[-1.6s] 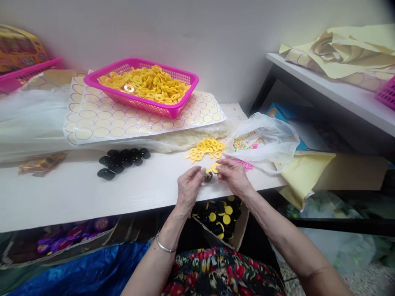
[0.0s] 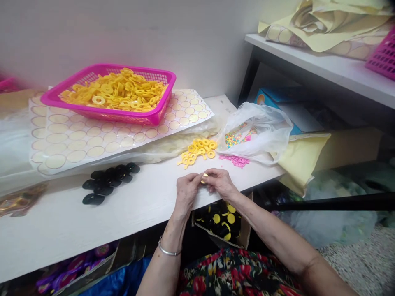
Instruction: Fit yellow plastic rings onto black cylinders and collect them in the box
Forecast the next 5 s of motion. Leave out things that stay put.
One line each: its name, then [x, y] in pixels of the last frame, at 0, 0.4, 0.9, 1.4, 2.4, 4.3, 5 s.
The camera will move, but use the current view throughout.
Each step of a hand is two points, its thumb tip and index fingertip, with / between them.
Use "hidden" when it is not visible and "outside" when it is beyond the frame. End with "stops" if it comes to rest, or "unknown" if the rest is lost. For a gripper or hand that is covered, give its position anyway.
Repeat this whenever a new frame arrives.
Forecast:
black plastic cylinder: [204, 181] [203, 185] [216, 199] hidden hidden hidden hidden
yellow plastic ring: [204, 177] [205, 181] [215, 196] [236, 219] [256, 245] hidden hidden
black plastic cylinder: [93, 199] [93, 199] [93, 199] [93, 199] [93, 199] hidden [205, 178]
left hand: [205, 175]/[205, 179] [204, 174]/[203, 178] [223, 207]/[210, 190] [244, 227]/[240, 213] [258, 257]/[265, 250] unknown
right hand: [203, 177]/[203, 177] [203, 175]/[204, 176] [218, 200]/[220, 190] [244, 217]/[236, 213] [264, 265]/[239, 233] [239, 165]/[237, 167] [230, 170]/[228, 173]

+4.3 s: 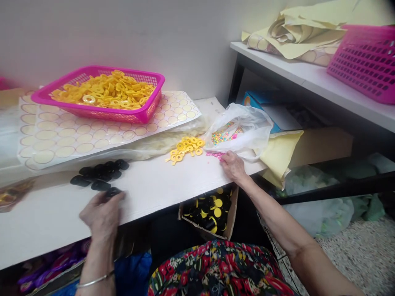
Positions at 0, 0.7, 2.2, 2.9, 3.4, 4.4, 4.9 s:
right hand: [223, 160]/[221, 163] [215, 166]/[213, 169] [195, 157]/[197, 154] [214, 163]/[212, 164] [210, 158]/[208, 160] [198, 170]/[197, 174] [192, 173]/[192, 178]

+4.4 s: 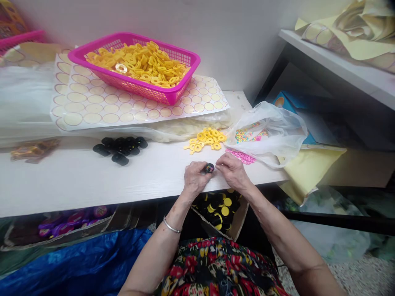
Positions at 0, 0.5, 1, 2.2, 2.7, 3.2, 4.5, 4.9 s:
yellow plastic ring: hidden hidden hidden [210, 182] [210, 167] [210, 168] [213, 165] [210, 169]
left hand: [211, 173]/[209, 168] [209, 174]/[210, 170] [210, 174]/[209, 167] [209, 175]/[205, 178] [205, 161]/[205, 170] [211, 162]/[206, 166] [213, 158]/[207, 166] [217, 178]/[213, 169]
right hand: [218, 165]/[216, 169] [210, 167]/[209, 171] [216, 151]/[217, 150] [206, 190]/[206, 180] [209, 172]/[209, 168] [209, 170]/[206, 167] [213, 158]/[213, 163] [213, 165]/[215, 169]

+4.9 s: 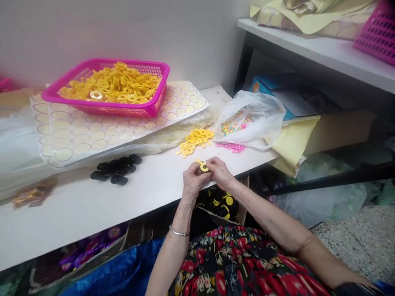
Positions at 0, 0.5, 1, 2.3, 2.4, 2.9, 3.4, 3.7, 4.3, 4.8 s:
black plastic cylinder: [203, 170] [228, 196] hidden hidden hidden hidden hidden hidden hidden hidden
yellow plastic ring: [204, 167] [228, 193] [240, 204] hidden hidden hidden hidden hidden hidden hidden
black plastic cylinder: [119, 180] [119, 180] [119, 180] [123, 181] [145, 178] [196, 162] stops
left hand: [212, 173]/[207, 166] [235, 205]/[233, 187] [245, 213]/[246, 203] [136, 176]/[128, 177] [156, 176]/[147, 174] [202, 165]/[197, 159] [204, 166]/[200, 161] stops
right hand: [205, 162]/[208, 165] [230, 185]/[223, 186] [245, 215]/[232, 197] [229, 186]/[230, 189] [237, 168]/[234, 171] [233, 151]/[231, 154] [228, 156]/[226, 159] [206, 159]/[206, 162] [201, 162]/[199, 166] [210, 139]/[209, 139]

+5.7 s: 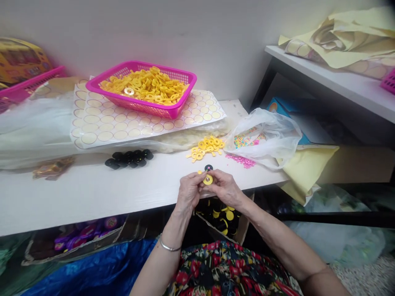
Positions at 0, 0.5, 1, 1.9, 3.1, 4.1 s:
black plastic cylinder: [209, 169] [208, 171] [209, 172] [220, 184] hidden hidden
yellow plastic ring: [208, 179] [208, 168] [209, 169] [221, 182] [256, 226] [245, 217]
left hand: [208, 174]/[205, 180] [203, 164]/[204, 171] [209, 163]/[209, 168] [229, 190]/[223, 178] [264, 240]/[263, 229] [245, 218]/[246, 207]
right hand: [204, 188]/[203, 179] [207, 172]/[207, 168] [210, 161]/[206, 165] [226, 170]/[222, 178] [256, 235]/[245, 215] [257, 196]/[250, 196]

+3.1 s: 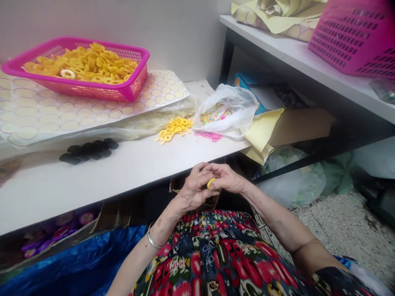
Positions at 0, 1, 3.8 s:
left hand: [219, 193]/[219, 186] [204, 180]/[205, 172] [281, 188]/[267, 186]
right hand: [209, 190]/[203, 177] [214, 161]/[212, 164] unknown

